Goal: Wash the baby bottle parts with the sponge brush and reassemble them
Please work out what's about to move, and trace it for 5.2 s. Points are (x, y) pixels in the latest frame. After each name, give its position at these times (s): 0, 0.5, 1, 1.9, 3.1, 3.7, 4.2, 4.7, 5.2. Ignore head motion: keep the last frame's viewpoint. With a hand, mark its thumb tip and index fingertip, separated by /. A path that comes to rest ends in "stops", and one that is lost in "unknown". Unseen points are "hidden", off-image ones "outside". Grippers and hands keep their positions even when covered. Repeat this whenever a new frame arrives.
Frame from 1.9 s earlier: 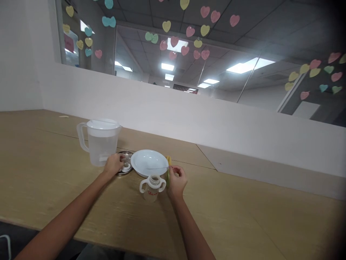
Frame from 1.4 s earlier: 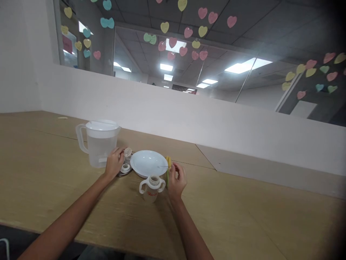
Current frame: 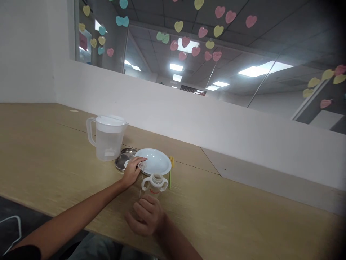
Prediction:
right hand: (129, 212)/(126, 217) (130, 207)/(127, 209) (131, 206)/(126, 208) (134, 207)/(129, 206) (136, 204)/(130, 202) (137, 203)/(131, 201) (136, 198)/(131, 198) (140, 189)/(136, 188) (144, 184)/(141, 180)

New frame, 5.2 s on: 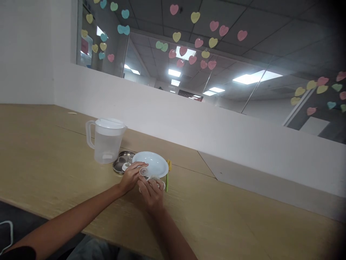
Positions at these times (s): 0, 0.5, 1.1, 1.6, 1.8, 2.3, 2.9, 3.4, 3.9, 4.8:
thin wire straw brush: hidden hidden hidden hidden hidden (151, 178) (152, 176) (165, 171) (157, 172) (150, 169)
clear bottle nipple with straw: (144, 171) (145, 175) (145, 174) (145, 175) (146, 174) (145, 170) (144, 167) (141, 163) (142, 153) (158, 152)
left hand: (143, 170)/(148, 166) (145, 172)/(150, 169) (144, 172)/(149, 169) (145, 173)/(150, 170) (145, 171)/(149, 170) (144, 168)/(148, 167) (145, 168)/(148, 166) (141, 163)/(143, 166) (142, 157)/(144, 158) (155, 155)/(155, 156)
right hand: (142, 186)/(138, 182) (142, 193)/(139, 184) (143, 184)/(141, 180) (146, 182)/(143, 177) (147, 184)/(144, 179) (155, 185)/(151, 179) (165, 185)/(159, 182) (190, 176)/(184, 173) (174, 172)/(171, 171) (182, 178)/(178, 179)

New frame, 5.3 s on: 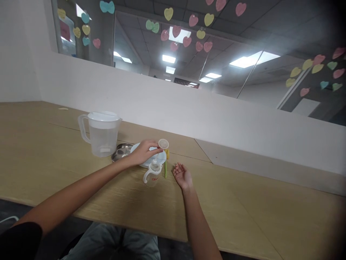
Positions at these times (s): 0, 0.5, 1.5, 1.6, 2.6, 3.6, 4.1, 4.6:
clear bottle nipple with straw: (163, 144) (158, 156) (156, 166) (156, 166) (156, 166) hidden hidden (156, 166)
white screw collar ring: (125, 158) (125, 158) (125, 158) (125, 158) (131, 149) (153, 173) (154, 174) (167, 168)
left hand: (163, 149)/(166, 150) (160, 160)/(161, 162) (134, 151)/(137, 148) (127, 151)/(130, 149) (127, 151)/(126, 148) (146, 169)/(149, 167) (146, 170)/(150, 167) (147, 172)/(152, 162)

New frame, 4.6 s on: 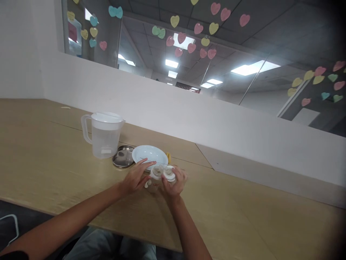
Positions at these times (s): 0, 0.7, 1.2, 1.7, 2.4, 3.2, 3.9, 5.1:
white screw collar ring: (169, 173) (161, 168) (157, 169) stops
right hand: (160, 176)/(167, 170) (162, 170)/(165, 163) (156, 170)/(158, 164) (163, 170)/(159, 165) (161, 170)/(160, 167) (161, 171)/(160, 169) (158, 172)/(160, 169) (161, 174)/(159, 172)

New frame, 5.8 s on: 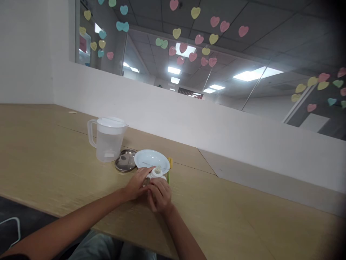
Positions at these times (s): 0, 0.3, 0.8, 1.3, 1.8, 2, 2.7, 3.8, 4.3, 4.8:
clear dome bottle cap: (130, 157) (130, 157) (130, 157) (130, 157) (130, 157) (130, 157) (130, 157) (128, 155) (158, 168) (158, 169)
left hand: (153, 186)/(156, 168) (154, 183)/(156, 168) (153, 185)/(154, 169) (153, 183)/(154, 167) (153, 183)/(153, 167) (153, 182)/(153, 167) (152, 182)/(152, 166) (129, 154)/(126, 150) (156, 172)/(159, 163) (155, 174)/(156, 163)
right hand: (151, 192)/(146, 188) (159, 184)/(156, 179) (153, 189)/(149, 185) (161, 176)/(165, 166) (158, 176)/(163, 166) (156, 176)/(163, 168) (155, 175)/(162, 168) (159, 175)/(162, 168) (159, 178)/(166, 165) (159, 177)/(164, 167)

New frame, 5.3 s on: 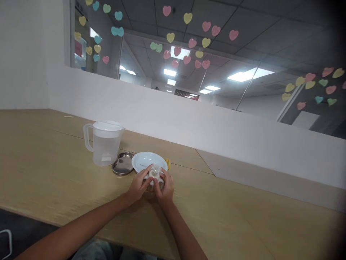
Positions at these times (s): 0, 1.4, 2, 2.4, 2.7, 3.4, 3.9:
clear dome bottle cap: (155, 170) (155, 171) (155, 171) (155, 172) (155, 172) (158, 175) (172, 171)
left hand: (152, 176)/(153, 165) (152, 178)/(153, 166) (151, 178)/(153, 167) (154, 185)/(152, 166) stops
right hand: (155, 179)/(161, 169) (156, 179)/(156, 175) (155, 179)/(156, 177) (155, 181)/(157, 173) (154, 179)/(157, 170) (156, 177)/(157, 169) (166, 175)/(169, 168)

